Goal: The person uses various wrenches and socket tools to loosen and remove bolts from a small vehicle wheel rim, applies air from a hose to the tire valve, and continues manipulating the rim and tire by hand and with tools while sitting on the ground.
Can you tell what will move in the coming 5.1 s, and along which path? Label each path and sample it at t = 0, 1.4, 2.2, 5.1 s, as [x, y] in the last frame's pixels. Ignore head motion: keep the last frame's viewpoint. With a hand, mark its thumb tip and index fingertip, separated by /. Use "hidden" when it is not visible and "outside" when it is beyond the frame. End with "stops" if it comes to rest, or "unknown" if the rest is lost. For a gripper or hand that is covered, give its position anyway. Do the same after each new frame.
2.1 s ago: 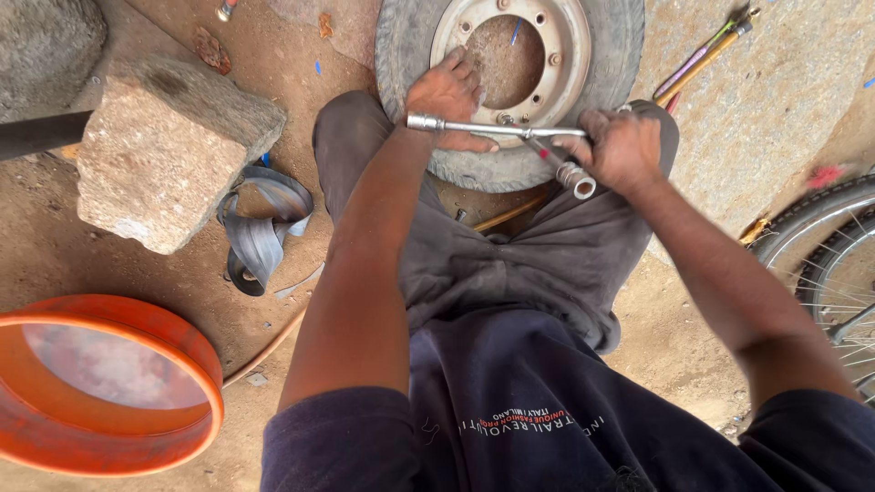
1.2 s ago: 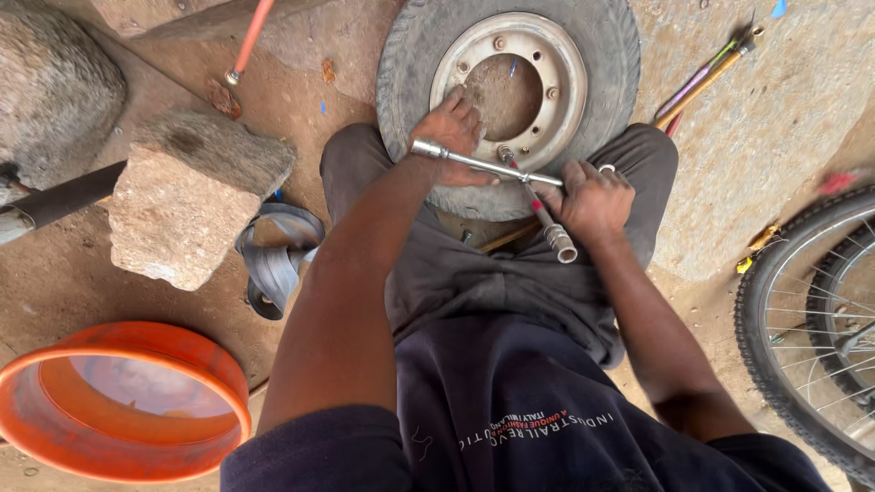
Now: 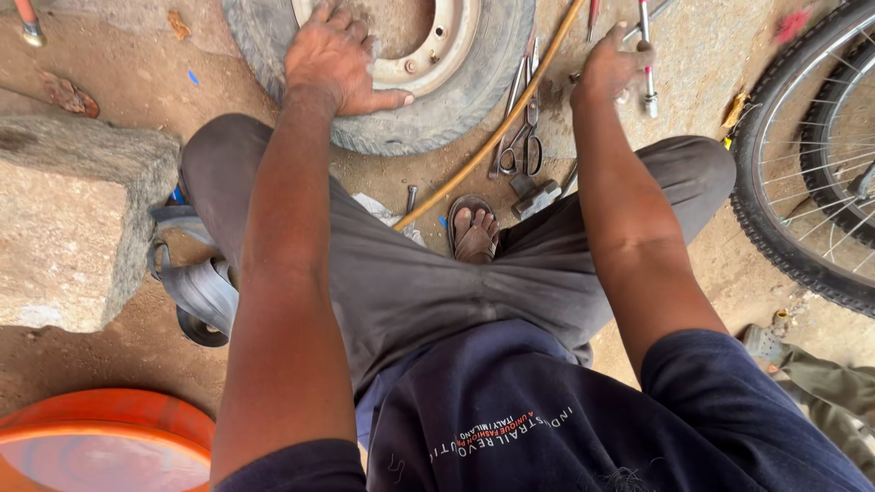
chrome cross socket wrench with red bands: [645, 34] [664, 31] [664, 31] hidden
yellow air hose with brass nozzle: [513, 112] [355, 106] [531, 58] outside
left hand: [405, 100]/[356, 39] [374, 49]/[368, 39] [393, 36]/[390, 20] [456, 65]/[404, 54]
right hand: [623, 28]/[634, 45] [369, 115]/[367, 89] [439, 40]/[446, 33] unknown

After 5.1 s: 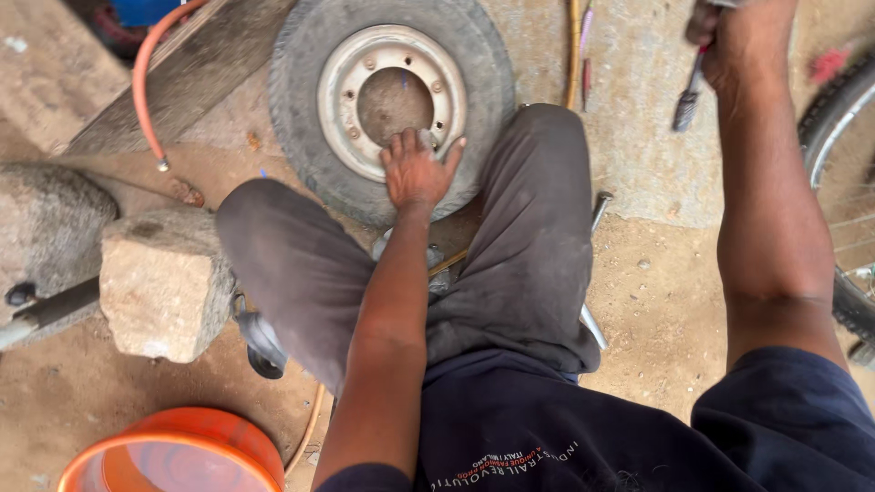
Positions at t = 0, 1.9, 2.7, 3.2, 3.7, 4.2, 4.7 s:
chrome cross socket wrench with red bands: hidden [425, 42] [408, 65] [402, 46] [383, 85] [366, 96] [405, 72]
left hand: [461, 141]/[422, 135] [460, 135]/[425, 130] [460, 134]/[425, 130] [458, 135]/[422, 128] [457, 136]/[421, 129] [420, 126]/[415, 126] [279, 115]/[307, 89]

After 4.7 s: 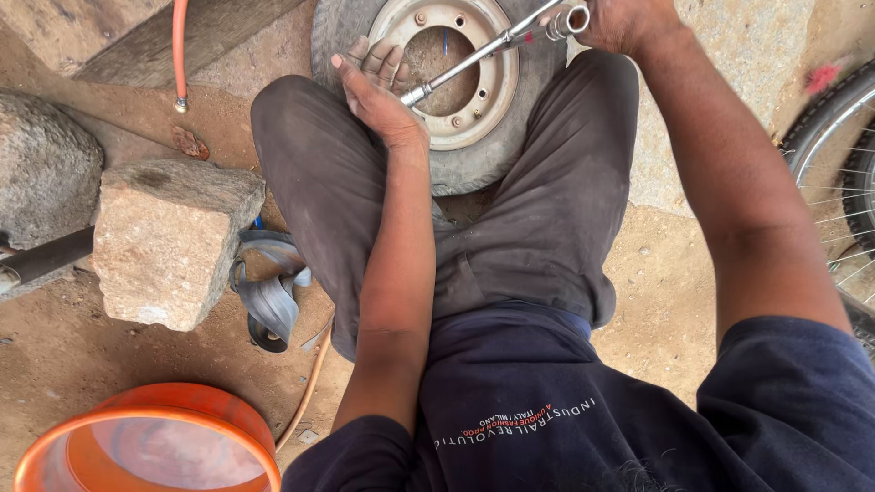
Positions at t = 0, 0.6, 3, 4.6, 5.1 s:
chrome cross socket wrench with red bands: [506, 38] [506, 40] [414, 12] [427, 63] [409, 93]
left hand: [336, 64]/[363, 40] [357, 29]/[372, 21] [341, 69]/[350, 65] [311, 40]/[315, 62] [311, 53]/[305, 78]
right hand: [560, 17]/[583, 9] [531, 50]/[556, 14] unknown

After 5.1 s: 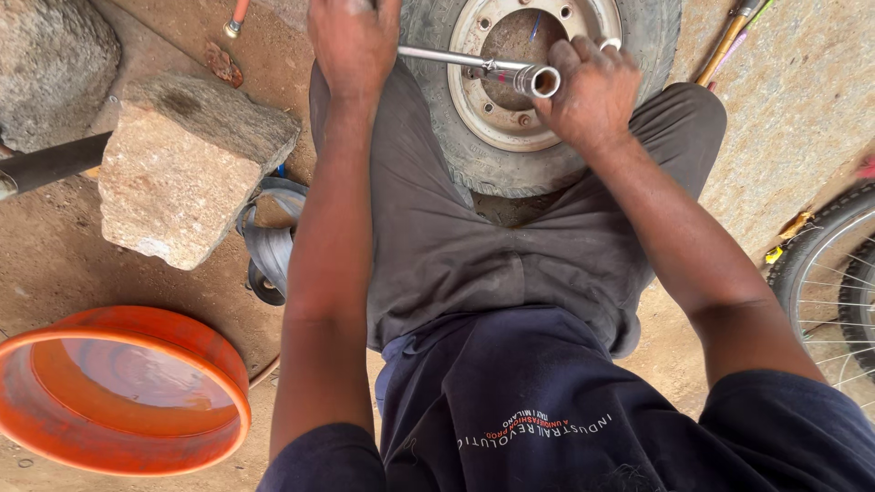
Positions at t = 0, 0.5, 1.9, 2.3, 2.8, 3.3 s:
chrome cross socket wrench with red bands: [488, 66] [490, 72] [485, 79] [547, 133] [530, 136] [529, 143]
right hand: [540, 81]/[562, 68] [526, 98]/[549, 88] [462, 89]/[484, 69] [530, 129]/[542, 130] [517, 145]/[531, 128] [548, 164]/[562, 148]

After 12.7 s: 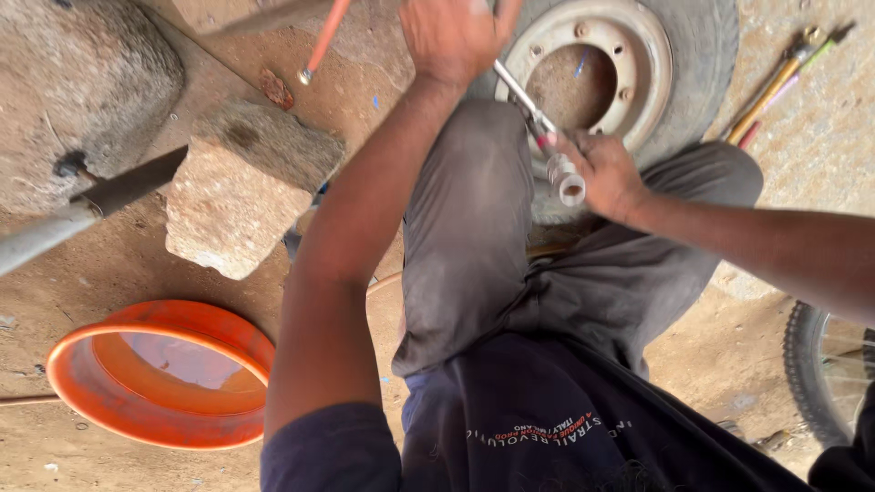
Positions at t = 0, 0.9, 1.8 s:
chrome cross socket wrench with red bands: [537, 120] [492, 168] [492, 168]
yellow air hose with brass nozzle: [766, 94] [766, 94] [830, 223]
right hand: [553, 150]/[561, 163] [761, 90]/[757, 94] [817, 182]/[806, 177]

